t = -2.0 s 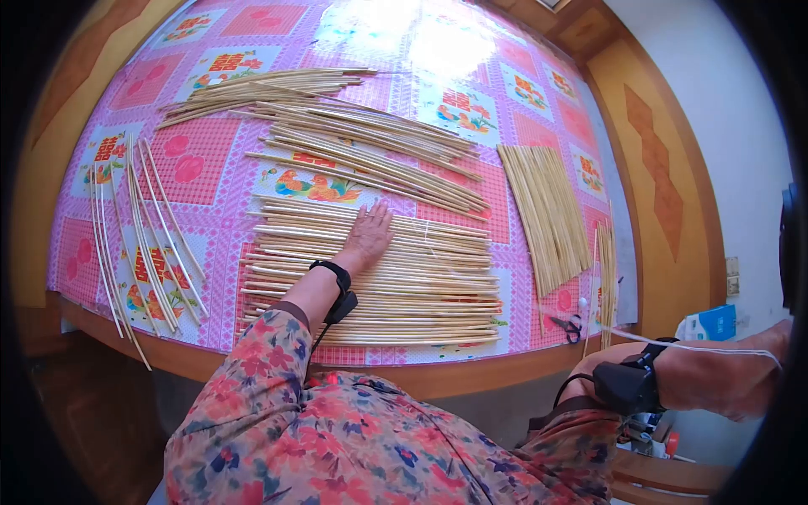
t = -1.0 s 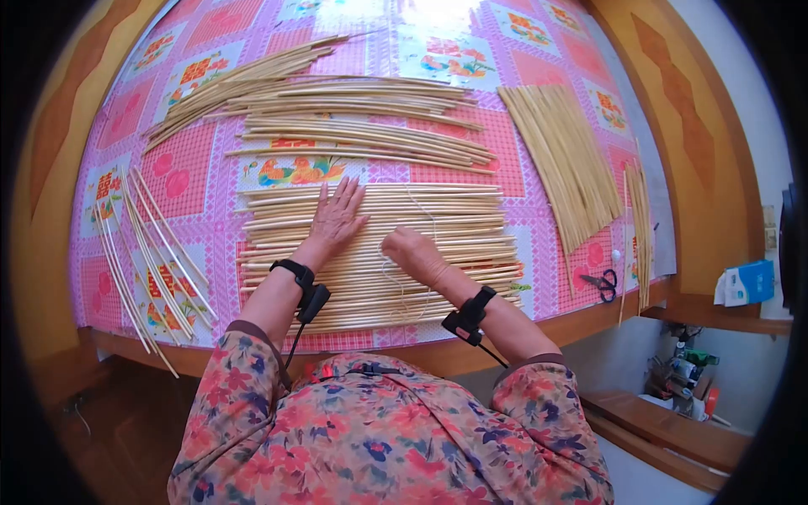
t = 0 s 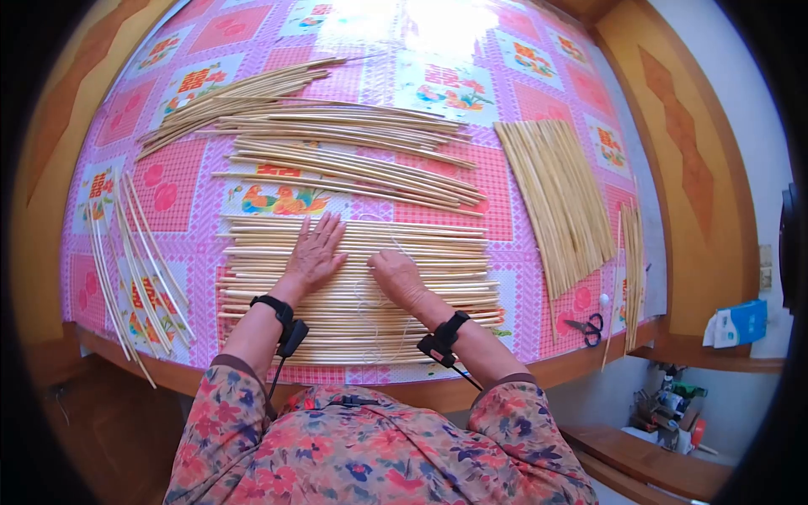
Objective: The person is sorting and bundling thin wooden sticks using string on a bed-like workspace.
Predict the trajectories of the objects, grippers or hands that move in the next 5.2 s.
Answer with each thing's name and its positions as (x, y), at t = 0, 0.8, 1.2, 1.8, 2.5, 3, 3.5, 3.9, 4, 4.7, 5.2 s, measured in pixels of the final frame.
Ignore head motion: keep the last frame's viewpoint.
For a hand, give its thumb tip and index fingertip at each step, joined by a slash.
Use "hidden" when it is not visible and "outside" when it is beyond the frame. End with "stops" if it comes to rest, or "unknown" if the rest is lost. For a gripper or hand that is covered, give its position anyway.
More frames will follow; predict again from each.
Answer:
white string: (376, 285) (364, 290) (369, 301) (371, 295) stops
right hand: (367, 269)/(368, 266) (374, 271)/(373, 269) (380, 272)/(382, 271) (367, 267)/(369, 266) (409, 178)/(405, 176) (400, 166)/(401, 165) (394, 169)/(395, 168) (392, 168)/(393, 164) (393, 168)/(393, 165) (398, 149)/(399, 142) (382, 147)/(383, 143)

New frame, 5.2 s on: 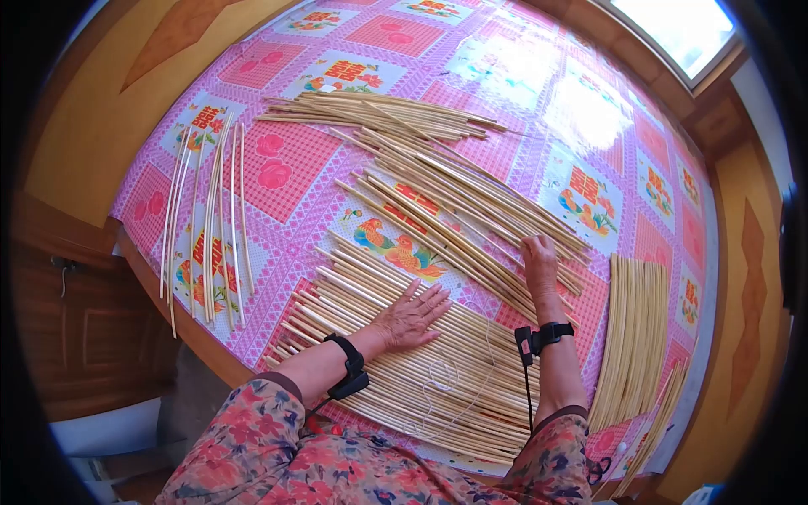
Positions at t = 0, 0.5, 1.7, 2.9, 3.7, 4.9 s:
small bunch of thin wooden sticks: hidden hidden hidden (461, 182) (471, 190) (336, 326)
right hand: (522, 244)/(524, 241) (509, 253)/(511, 250) (519, 236)/(518, 233) (519, 229)/(519, 227) (543, 269)/(549, 263) (431, 399)/(430, 396)

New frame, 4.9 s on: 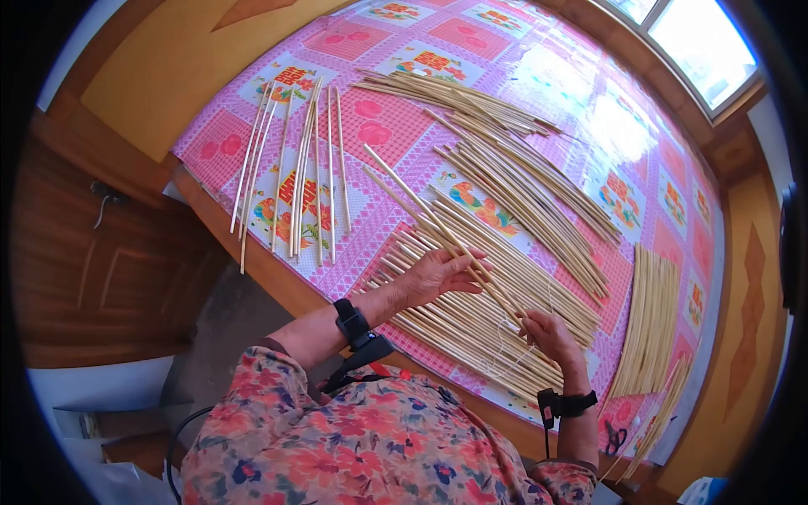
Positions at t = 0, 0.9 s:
small bunch of thin wooden sticks: (457, 250) (507, 298)
left hand: (465, 253)/(483, 251) (455, 256)/(467, 258)
right hand: (524, 319)/(519, 320) (569, 326)/(559, 316)

